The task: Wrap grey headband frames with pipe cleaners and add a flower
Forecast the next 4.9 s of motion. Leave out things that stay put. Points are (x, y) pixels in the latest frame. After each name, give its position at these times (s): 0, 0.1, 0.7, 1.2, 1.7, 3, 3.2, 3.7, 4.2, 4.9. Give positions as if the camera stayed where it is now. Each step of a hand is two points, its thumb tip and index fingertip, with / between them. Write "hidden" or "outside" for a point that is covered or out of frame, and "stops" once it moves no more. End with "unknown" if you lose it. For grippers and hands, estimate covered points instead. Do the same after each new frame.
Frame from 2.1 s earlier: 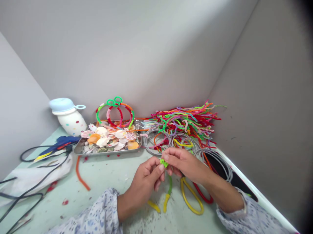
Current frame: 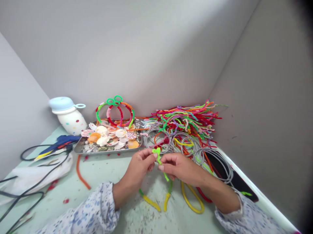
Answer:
lime green pipe cleaner flower: (157, 153) (156, 153) (157, 155) (158, 156) (157, 158) (159, 162) (160, 163) (161, 163) (161, 163) (159, 160)
left hand: (160, 154)/(156, 159) (159, 153)/(156, 158) (160, 154)/(160, 160) (161, 156)/(159, 158) (159, 158)/(158, 162) (160, 164)/(161, 167) (161, 165)/(162, 168) (160, 164)/(161, 168) (161, 165)/(161, 169) (164, 164)/(163, 162)
right hand: (159, 167)/(163, 172) (159, 165)/(162, 171) (163, 166)/(163, 171) (163, 162)/(165, 167) (164, 163)/(165, 168) (167, 161)/(163, 161) (167, 162)/(161, 161) (166, 161)/(163, 161) (165, 163)/(163, 165) (162, 155)/(161, 157)

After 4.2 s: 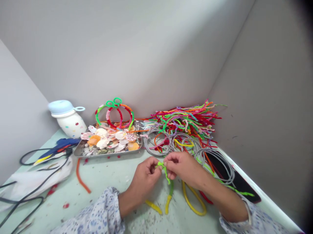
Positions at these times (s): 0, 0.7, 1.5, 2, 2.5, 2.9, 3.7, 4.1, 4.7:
lime green pipe cleaner flower: (161, 165) (159, 162) (157, 159) (157, 158) (159, 159) (159, 160) (159, 160) (162, 164) (158, 158)
left hand: (161, 167)/(161, 172) (164, 166)/(163, 164) (161, 163)/(161, 164) (160, 160)/(159, 165) (161, 162)/(159, 168) (160, 164)/(158, 169) (160, 164)/(156, 170) (158, 171)/(161, 175) (159, 161)/(156, 167)
right hand: (165, 165)/(163, 167) (163, 157)/(161, 159) (163, 156)/(160, 157) (167, 160)/(160, 157) (167, 162)/(164, 162) (167, 163)/(164, 164) (166, 165)/(163, 166) (166, 169)/(168, 173) (167, 165)/(162, 160)

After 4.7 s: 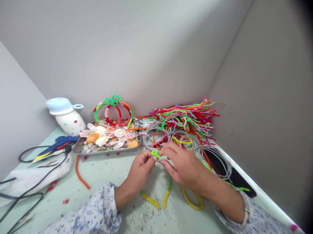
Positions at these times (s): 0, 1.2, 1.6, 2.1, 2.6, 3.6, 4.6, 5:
lime green pipe cleaner flower: (156, 154) (158, 155) (159, 155) (166, 165) (160, 158) (160, 159) (158, 156) (157, 157)
left hand: (157, 157)/(154, 163) (159, 158)/(158, 163) (161, 158)/(159, 163) (165, 165)/(163, 171) (162, 161)/(161, 165) (163, 161)/(162, 165) (160, 158)/(159, 163) (161, 161)/(160, 164)
right hand: (165, 160)/(160, 156) (160, 158)/(164, 163) (161, 154)/(161, 157) (161, 159)/(160, 161) (161, 154)/(158, 156) (161, 157)/(161, 158) (161, 155)/(160, 155) (163, 159)/(161, 159)

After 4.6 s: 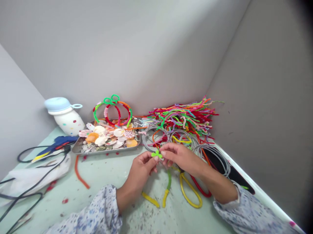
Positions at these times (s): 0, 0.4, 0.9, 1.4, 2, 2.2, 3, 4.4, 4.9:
lime green pipe cleaner flower: (157, 155) (157, 156) (158, 162) (160, 162) (160, 158) (158, 157) (157, 157) (152, 151) (154, 156)
left hand: (160, 157)/(158, 162) (161, 160)/(160, 163) (161, 158)/(159, 168) (160, 156)/(161, 161) (160, 156)/(158, 160) (159, 155)/(158, 158) (159, 158)/(157, 161) (155, 153)/(154, 155) (154, 156)/(154, 156)
right hand: (161, 154)/(159, 154) (162, 158)/(160, 158) (162, 160)/(161, 162) (164, 160)/(163, 162) (160, 155)/(160, 156) (158, 157)/(159, 157) (158, 155)/(158, 156) (156, 159)/(156, 161) (161, 158)/(159, 162)

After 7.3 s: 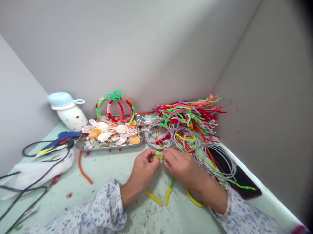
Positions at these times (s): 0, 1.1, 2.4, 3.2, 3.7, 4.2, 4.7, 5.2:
left hand: (159, 159)/(160, 160) (157, 156)/(156, 157) (161, 154)/(160, 157) (165, 157)/(163, 158) (164, 158)/(163, 158) (163, 156)/(163, 159) stops

